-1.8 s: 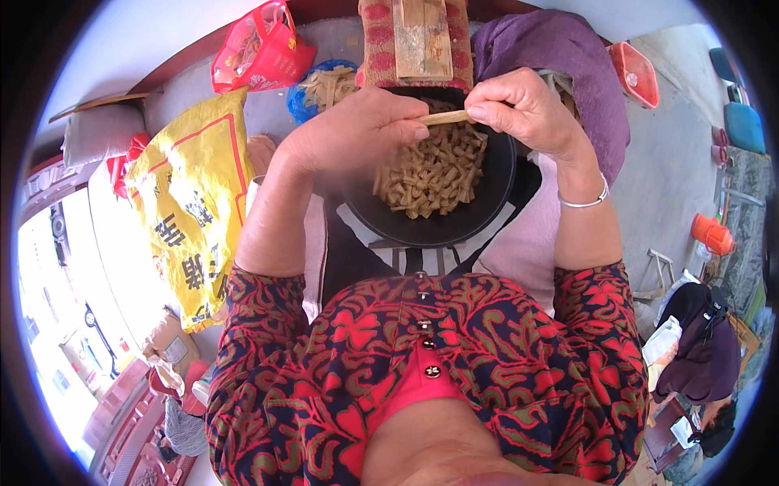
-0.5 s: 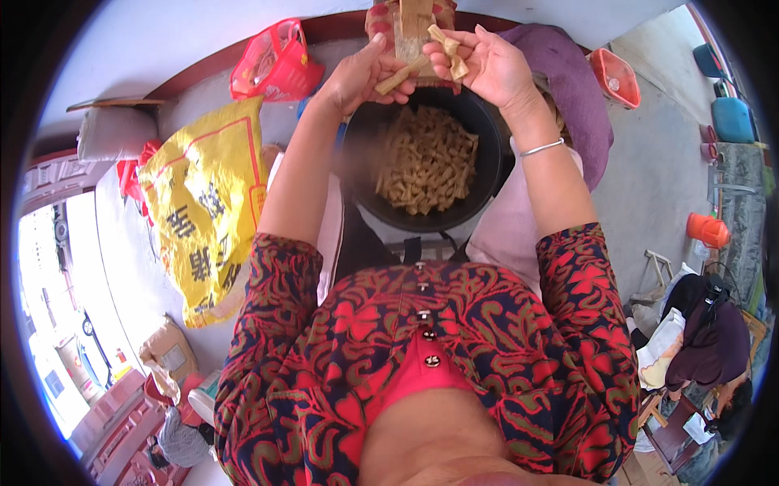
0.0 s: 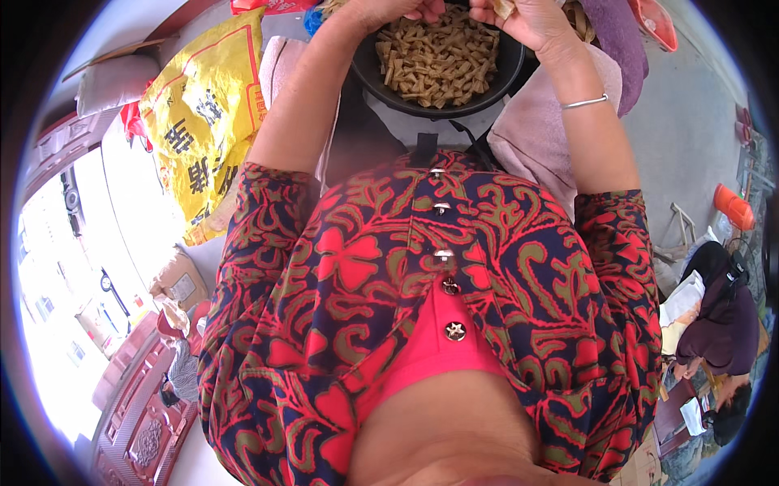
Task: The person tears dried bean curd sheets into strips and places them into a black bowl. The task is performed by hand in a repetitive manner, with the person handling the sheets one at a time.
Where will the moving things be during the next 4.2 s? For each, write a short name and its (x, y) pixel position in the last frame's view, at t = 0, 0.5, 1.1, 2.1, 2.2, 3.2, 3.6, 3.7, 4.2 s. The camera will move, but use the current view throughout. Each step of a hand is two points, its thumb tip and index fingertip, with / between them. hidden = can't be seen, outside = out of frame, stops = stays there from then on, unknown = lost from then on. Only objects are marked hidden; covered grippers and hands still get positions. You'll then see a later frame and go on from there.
short bean curd strip: (502, 9) (479, 18) hidden hidden hidden hidden hidden hidden hidden
long bean curd strip: hidden hidden hidden hidden hidden (618, 38) (643, 12) (651, 12) outside
left hand: outside (453, 3)/(454, 27) (395, 80)/(390, 76) (459, 135)/(455, 116) (461, 140)/(453, 122) (466, 116)/(463, 110) (465, 108)/(465, 100) (469, 74)/(466, 50) outside
right hand: outside (477, 14)/(478, 9) outside (456, 115)/(466, 145) (459, 119)/(470, 150) (632, 4)/(630, 10) unknown

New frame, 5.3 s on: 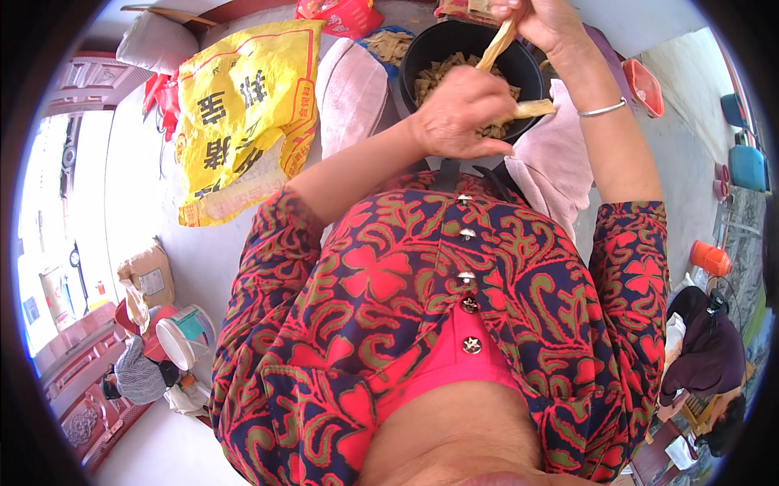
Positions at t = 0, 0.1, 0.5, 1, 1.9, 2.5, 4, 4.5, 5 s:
long bean curd strip: (491, 58) (466, 43) (483, 49) (555, 42) outside (539, 8) outside (530, 13) (520, 24)
pink towel with a dark stripe: (351, 95) (351, 95) (350, 114) (357, 99) (421, 102) stops
left hand: (510, 138)/(512, 108) (457, 84)/(448, 44) (359, 38)/(359, 38) (422, 140)/(411, 134) outside (511, 15)/(521, 9) outside outside/(492, 7) (512, 21)/(513, 3)
right hand: outside outside outside outside outside/(511, 7) (535, 6)/(523, 15) (556, 14)/(542, 4) (542, 19)/(537, 26) (526, 26)/(522, 29)

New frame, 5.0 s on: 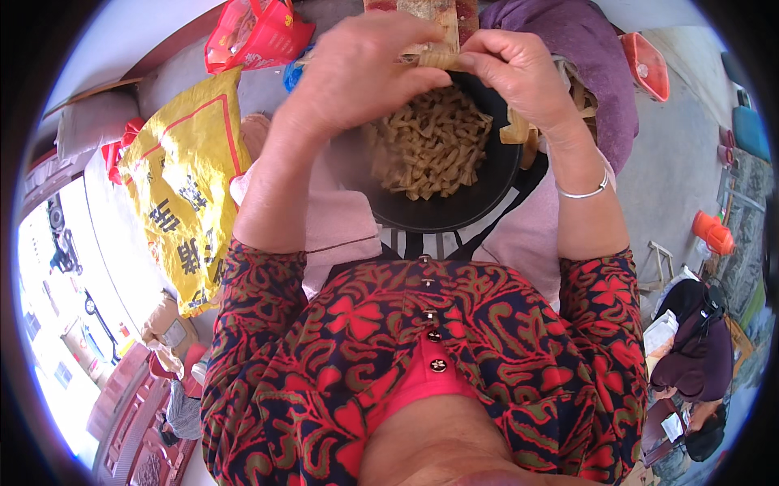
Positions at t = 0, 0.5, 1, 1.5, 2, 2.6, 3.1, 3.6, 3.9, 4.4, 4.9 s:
long bean curd strip: (450, 60) (452, 33) (494, 80) (389, 43) (434, 24) (436, 41) (435, 33) (454, 40) (446, 51) outside (437, 45)
left hand: (435, 64)/(435, 29) (417, 39)/(405, 32) (426, 55)/(414, 49) outside (429, 19)/(445, 13) (413, 36)/(421, 43) (431, 50)/(429, 39) (374, 23)/(341, 72) (413, 50)/(411, 27) outside (424, 16)/(441, 40)
right hand: (460, 59)/(456, 62) (466, 26)/(477, 41) (449, 11)/(453, 30) (410, 47)/(411, 68) (418, 39)/(420, 32) (432, 41)/(426, 39) (447, 28)/(430, 28) (489, 33)/(479, 37) (460, 47)/(459, 53) outside (423, 18)/(411, 48)

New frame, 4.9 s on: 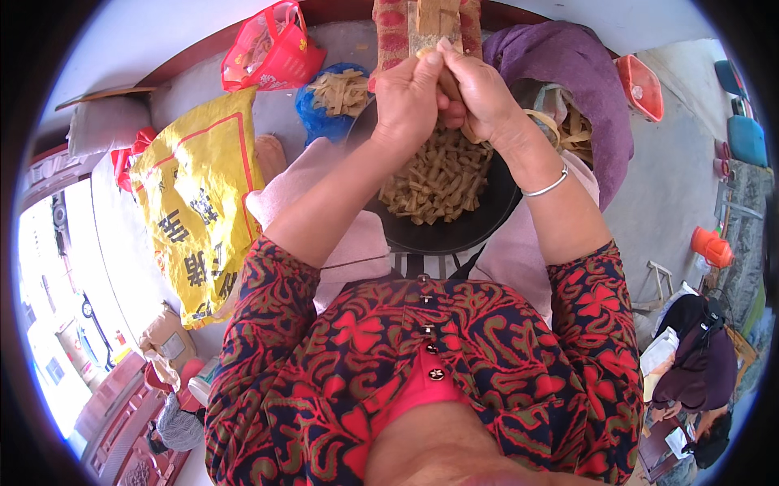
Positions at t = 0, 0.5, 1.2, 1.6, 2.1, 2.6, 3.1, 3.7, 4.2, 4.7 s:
long bean curd strip: (446, 78) (422, 50) (450, 95) (446, 96) (455, 79) (452, 68) (453, 77) (455, 106) (445, 43) (441, 83)
left hand: (435, 50)/(449, 72) (292, 13)/(330, 20) (422, 78)/(432, 68) (425, 71)/(424, 75) (438, 78)/(442, 64) (390, 41)/(365, 83) (405, 61)/(384, 94) (447, 118)/(438, 103) (419, 51)/(405, 43) (447, 69)/(451, 71)
right hand: (433, 52)/(422, 80) (453, 66)/(429, 73) (442, 71)/(460, 96) (446, 82)/(438, 85) (465, 71)/(449, 72) (489, 73)/(468, 73) (474, 83)/(460, 84) (461, 103)/(476, 106) (457, 40)/(465, 47) (434, 61)/(431, 84)

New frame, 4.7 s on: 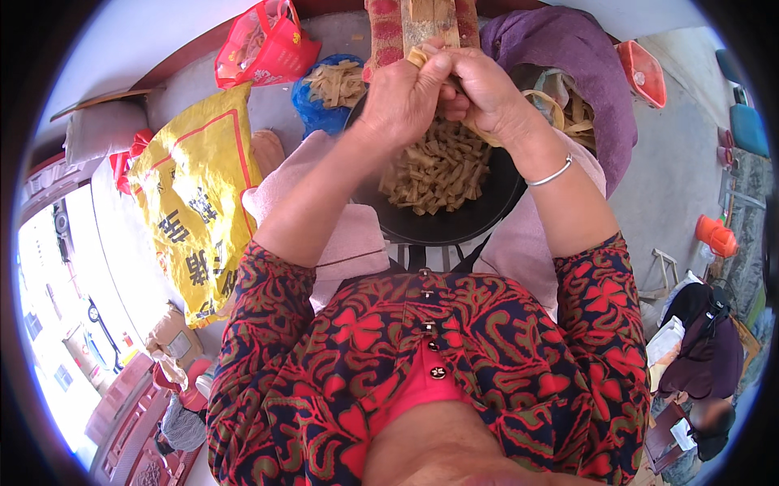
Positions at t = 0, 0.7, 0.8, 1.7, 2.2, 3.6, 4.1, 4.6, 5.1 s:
long bean curd strip: (436, 70) (415, 55) (434, 44) (446, 60) (453, 68) (426, 50) (429, 38) (446, 37) (440, 65)
left hand: (441, 56)/(446, 58) (433, 13)/(440, 1) (442, 45)/(453, 41) (418, 52)/(409, 47) (437, 58)/(421, 82) (429, 41)/(436, 65) (335, 39)/(368, 13) (425, 66)/(432, 46) (417, 55)/(417, 58)
right hand: (427, 48)/(425, 72) (424, 66)/(418, 49) (434, 60)/(429, 51) (466, 56)/(451, 59) (458, 44)/(444, 55) (431, 34)/(422, 55) (446, 48)/(418, 56) (437, 50)/(434, 66) (437, 67)/(429, 56)

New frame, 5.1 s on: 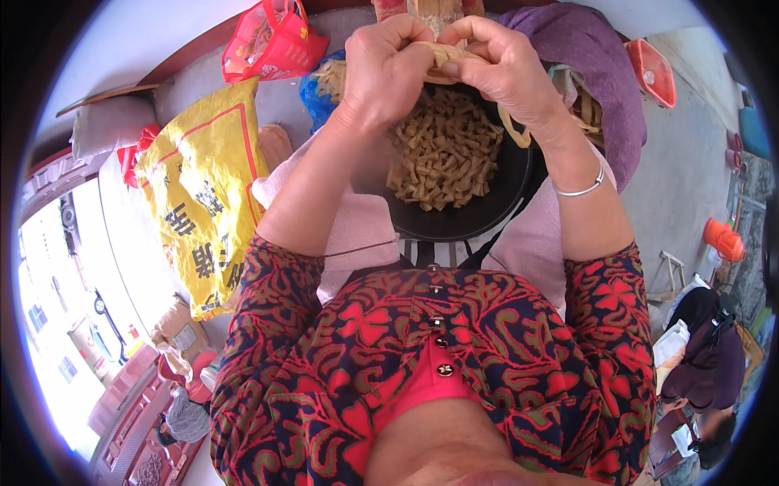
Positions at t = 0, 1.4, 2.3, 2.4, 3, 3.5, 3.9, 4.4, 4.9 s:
long bean curd strip: (447, 57) (458, 87) (417, 46) (404, 58) (425, 42) (447, 75) (439, 61) (445, 48) (459, 59)
left hand: (423, 47)/(424, 51) (437, 102)/(424, 107) (389, 13)/(438, 31) outside/(357, 7) (449, 43)/(460, 19) (420, 57)/(440, 54) (416, 42)/(418, 40) (444, 64)/(437, 69) (423, 57)/(408, 42)
right hand: (444, 59)/(436, 48) (468, 78)/(485, 89) (429, 44)/(421, 73) (420, 58)/(415, 88) (428, 62)/(429, 40) (451, 60)/(451, 81) (459, 61)/(439, 62) (457, 49)/(437, 51) (482, 54)/(482, 64)

